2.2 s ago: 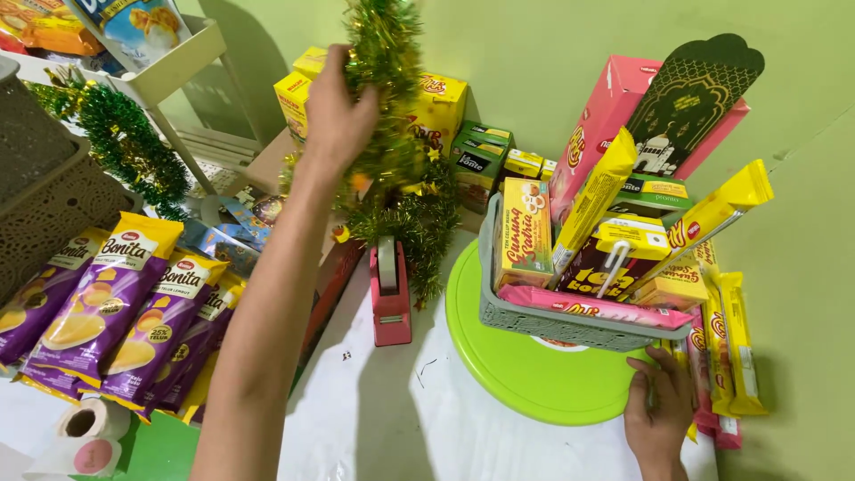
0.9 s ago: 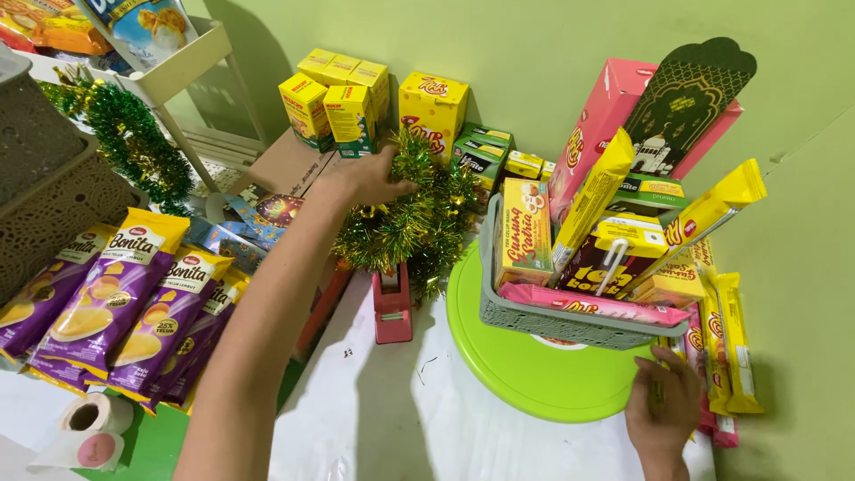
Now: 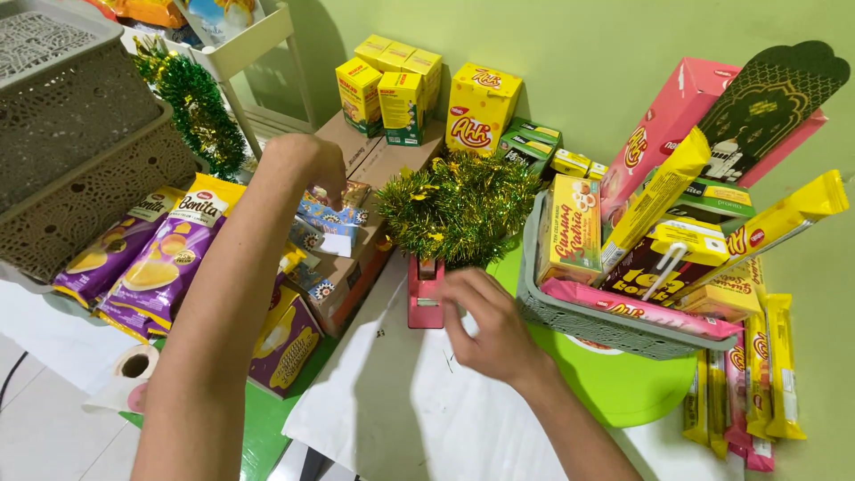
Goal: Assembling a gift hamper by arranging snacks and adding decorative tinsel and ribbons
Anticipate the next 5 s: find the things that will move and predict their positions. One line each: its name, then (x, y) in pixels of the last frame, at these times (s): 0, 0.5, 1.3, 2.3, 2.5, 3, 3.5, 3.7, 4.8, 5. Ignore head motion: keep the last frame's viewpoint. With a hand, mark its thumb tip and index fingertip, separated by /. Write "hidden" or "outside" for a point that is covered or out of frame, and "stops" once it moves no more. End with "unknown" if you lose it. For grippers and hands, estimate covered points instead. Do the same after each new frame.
blue Selamat Idul Fitri paper ribbon: (329, 222) (324, 213) (359, 182) (532, 138) (563, 141) (549, 207) (587, 224) (592, 226) (552, 196) (557, 198)
left hand: (335, 211)/(335, 196) (333, 205)/(332, 183) (291, 62)/(275, 43) (417, 126)/(430, 126) (431, 157)/(453, 185) (515, 214)/(516, 222) (552, 270)/(548, 268) (548, 273)/(541, 275) (485, 220)/(481, 198) (493, 211)/(518, 202)
right hand: (450, 301)/(433, 306) (368, 254)/(362, 231) (381, 172)/(384, 181) (594, 158)/(583, 164) (593, 165)/(575, 170) (549, 305)/(545, 299) (566, 288)/(563, 276) (570, 292)/(571, 271) (571, 287)/(575, 264) (577, 283)/(586, 260)

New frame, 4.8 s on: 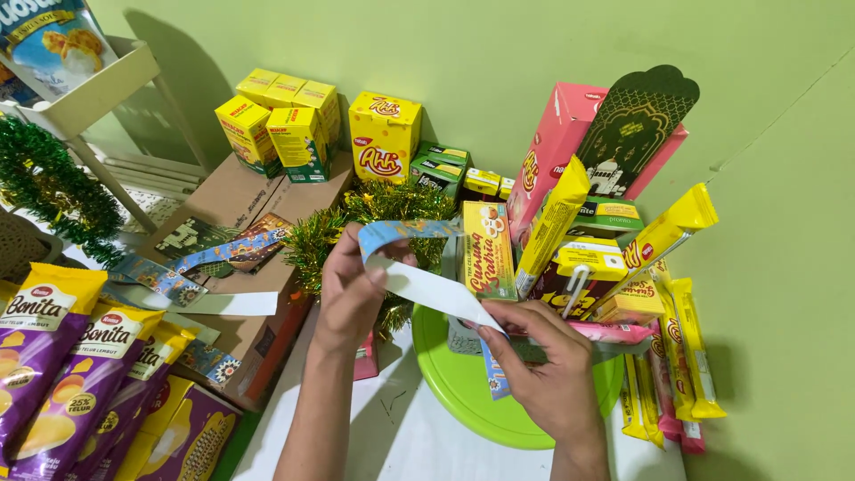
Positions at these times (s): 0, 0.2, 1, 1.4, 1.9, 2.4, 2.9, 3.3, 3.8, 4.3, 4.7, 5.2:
blue Selamat Idul Fitri paper ribbon: (417, 278) (427, 275) (428, 279) (426, 278) (438, 290) (456, 322) (432, 300) (432, 297) (438, 302) (422, 292) (476, 307) (479, 287)
left hand: (385, 273)/(381, 246) (393, 261)/(423, 242) (461, 285)/(459, 298) (462, 290)/(452, 303) (458, 300)/(434, 308) (458, 316)/(446, 313) (417, 280)/(434, 245) (416, 271)/(435, 240) (424, 279)/(447, 248) (384, 254)/(424, 240) (393, 277)/(392, 217) (453, 331)/(466, 323)
right hand: (486, 329)/(486, 304) (491, 323)/(496, 299) (479, 311)/(480, 293) (478, 312)/(474, 297) (474, 317)/(475, 308) (485, 334)/(481, 312) (475, 320)/(450, 313) (467, 325)/(458, 320) (465, 327)/(464, 324) (472, 326)/(472, 320) (485, 326)/(491, 326) (477, 322)/(478, 321)

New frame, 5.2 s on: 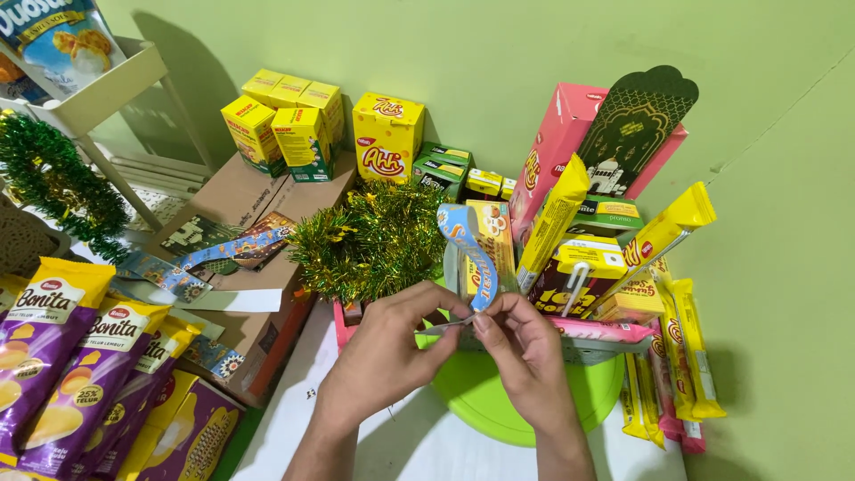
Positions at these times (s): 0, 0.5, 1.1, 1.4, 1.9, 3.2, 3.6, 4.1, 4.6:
blue Selamat Idul Fitri paper ribbon: (481, 287) (473, 293) (477, 285) (462, 292) (445, 304) (476, 338) (460, 337) (446, 276) (411, 303)
left hand: (455, 330)/(469, 322) (460, 330)/(469, 321) (455, 316)/(465, 311) (454, 311)/(461, 308) (452, 328)/(462, 315) (445, 349)/(486, 322) (461, 310)/(462, 300) (429, 260)/(421, 245) (382, 236)/(422, 255)
right hand: (479, 322)/(480, 321) (476, 320)/(478, 333) (477, 322)/(473, 324) (467, 322)/(473, 307) (470, 313)/(467, 307) (506, 312)/(501, 308) (533, 374)/(508, 318) (511, 375)/(510, 368) (556, 337)/(549, 331)

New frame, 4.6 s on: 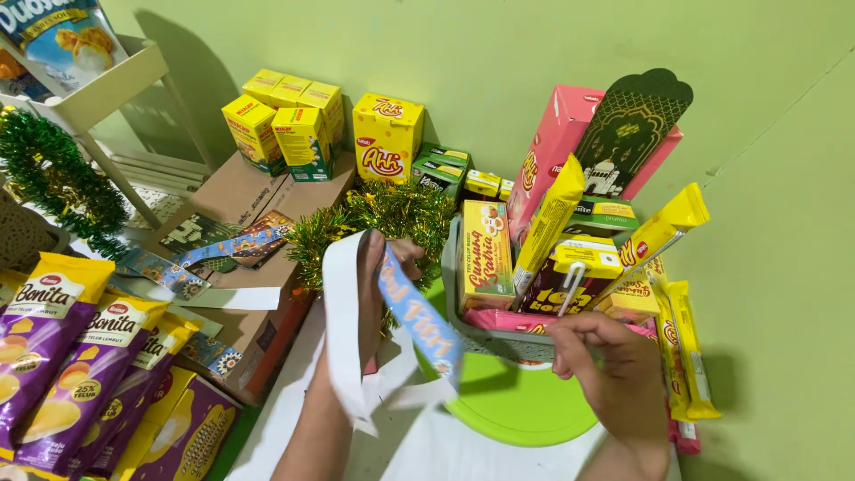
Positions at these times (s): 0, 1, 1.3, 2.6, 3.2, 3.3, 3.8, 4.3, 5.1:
blue Selamat Idul Fitri paper ribbon: (407, 301) (505, 326) (507, 325) (494, 318) (502, 312) (501, 311) (500, 316) (494, 312) (500, 279)
left hand: (379, 233)/(419, 253) (397, 257)/(431, 250) (401, 264)/(424, 238) (360, 226)/(354, 225) (374, 234)/(349, 225) (367, 229)/(343, 223) (343, 232)/(316, 236) (304, 222)/(301, 260) (276, 221)/(258, 226)
right hand: (551, 334)/(545, 329) (533, 363)/(532, 386) (538, 362)/(517, 365) (604, 387)/(600, 374) (616, 391)/(611, 378) (618, 389)/(611, 371) (630, 394)/(628, 366) (692, 412)/(705, 381) (715, 341)/(760, 328)

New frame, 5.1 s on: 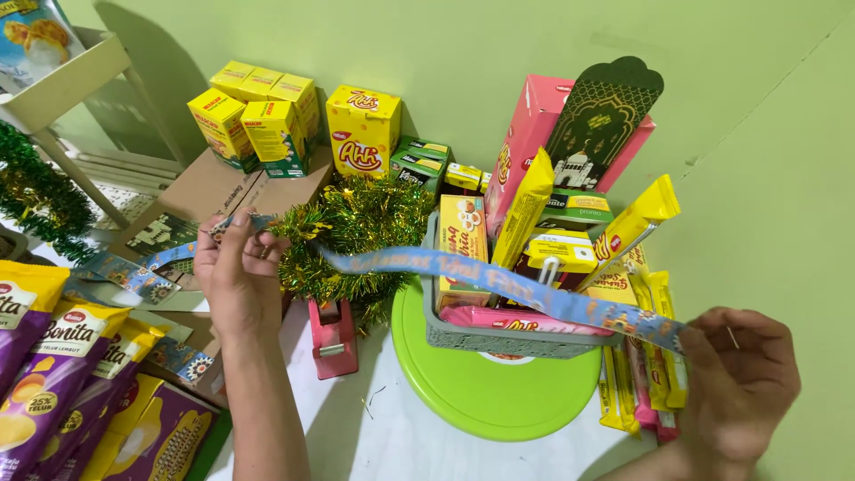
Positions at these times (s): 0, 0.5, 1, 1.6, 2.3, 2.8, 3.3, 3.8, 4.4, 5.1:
blue Selamat Idul Fitri paper ribbon: (474, 275) (485, 282) (494, 313) (493, 343) (529, 374) (513, 374) (520, 381) (517, 387) (509, 376) (508, 343)
left hand: (242, 218)/(224, 224) (242, 226)/(199, 208) (436, 301)/(427, 278) (441, 353)/(445, 335) (518, 382)/(524, 350) (501, 374)/(500, 369) (505, 374)/(502, 366) (476, 404)/(485, 381) (431, 359)/(426, 355) (432, 344)/(431, 340)
right hand: (689, 333)/(733, 319) (683, 333)/(727, 319) (668, 327)/(709, 318) (663, 328)/(668, 313) (542, 384)/(520, 367) (533, 381)/(509, 368) (534, 381)/(511, 366) (554, 388)/(536, 381) (598, 402)/(591, 371) (573, 355)/(594, 373)

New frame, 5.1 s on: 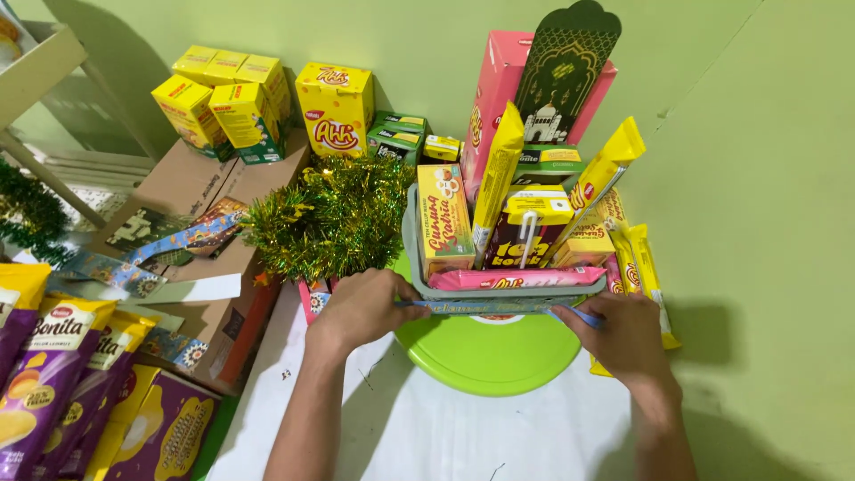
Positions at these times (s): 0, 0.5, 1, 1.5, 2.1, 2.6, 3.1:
left hand: (420, 314)/(419, 311) (421, 304)/(414, 301) (414, 301)/(410, 295) (407, 300)/(406, 291) (406, 297)/(407, 290) (404, 295)/(406, 289) (403, 290)/(404, 283)
right hand: (557, 312)/(578, 327) (557, 320)/(575, 333) (564, 322)/(573, 323) (569, 321)/(566, 305) stops

